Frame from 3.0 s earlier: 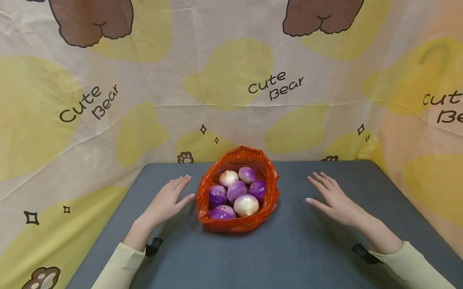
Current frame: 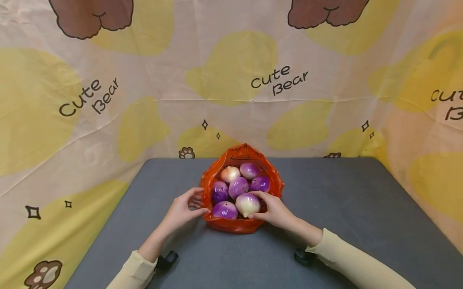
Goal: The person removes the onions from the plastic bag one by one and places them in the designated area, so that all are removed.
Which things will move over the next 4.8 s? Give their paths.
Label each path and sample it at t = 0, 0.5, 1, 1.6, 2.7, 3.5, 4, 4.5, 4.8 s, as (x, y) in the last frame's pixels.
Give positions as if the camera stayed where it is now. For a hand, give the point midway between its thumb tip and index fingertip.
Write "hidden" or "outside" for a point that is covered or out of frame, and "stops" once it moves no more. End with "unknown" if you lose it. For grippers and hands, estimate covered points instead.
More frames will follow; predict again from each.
white onion: (247, 205) (248, 204) (249, 203) (257, 195) (290, 187) (310, 184) (307, 182) (305, 183) (303, 181)
right hand: (246, 206) (246, 206) (247, 204) (255, 197) (289, 184) (312, 180) (308, 178) stops

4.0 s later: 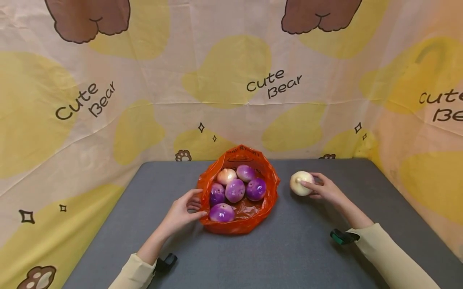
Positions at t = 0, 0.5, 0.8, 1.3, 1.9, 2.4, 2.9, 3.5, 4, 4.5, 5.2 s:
right hand: (303, 179) (302, 179) (302, 177) (300, 175) (301, 175) (302, 176) (310, 169) (289, 163) (261, 172) (239, 187) (222, 207)

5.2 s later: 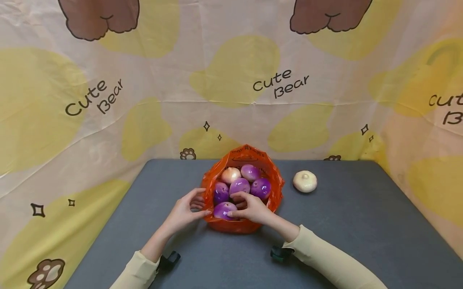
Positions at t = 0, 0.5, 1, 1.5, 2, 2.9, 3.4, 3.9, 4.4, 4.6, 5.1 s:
purple onion: (226, 211) (226, 212) (226, 212) (231, 207) (243, 198) (272, 183) (289, 180) (306, 178) (321, 176) (325, 176) (332, 177)
right hand: (227, 205) (224, 209) (224, 210) (229, 205) (241, 197) (271, 181) (287, 178) (306, 176) (320, 175) (324, 175) (331, 175)

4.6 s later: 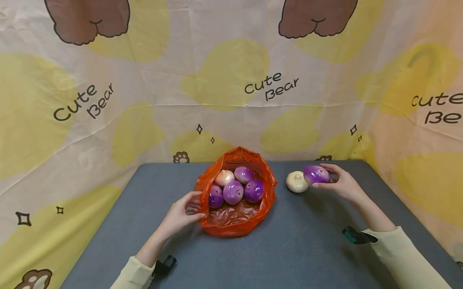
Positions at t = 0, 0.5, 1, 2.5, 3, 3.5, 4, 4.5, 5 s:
right hand: (315, 174) (322, 175) (323, 178) (321, 181) (320, 181) (322, 181) (329, 176) (328, 166) (308, 164)

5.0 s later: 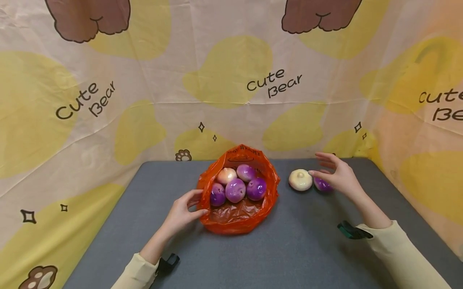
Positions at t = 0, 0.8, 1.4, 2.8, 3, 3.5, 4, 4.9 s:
dark purple onion: (256, 189) (256, 189) (256, 189) (257, 189) (257, 189) (256, 190) (259, 185) (279, 178)
right hand: (311, 163) (274, 164) (258, 175) (253, 187) (253, 188) (253, 188) (256, 183) (277, 176)

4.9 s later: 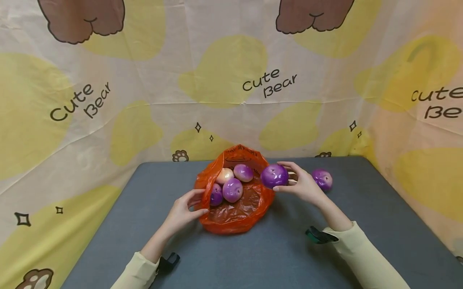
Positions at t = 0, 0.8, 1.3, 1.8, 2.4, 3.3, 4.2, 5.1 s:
dark purple onion: (275, 177) (299, 172) (315, 170) (331, 171) (349, 174) (347, 180) stops
right hand: (273, 175) (299, 170) (316, 169) (334, 169) (351, 172) (349, 178) stops

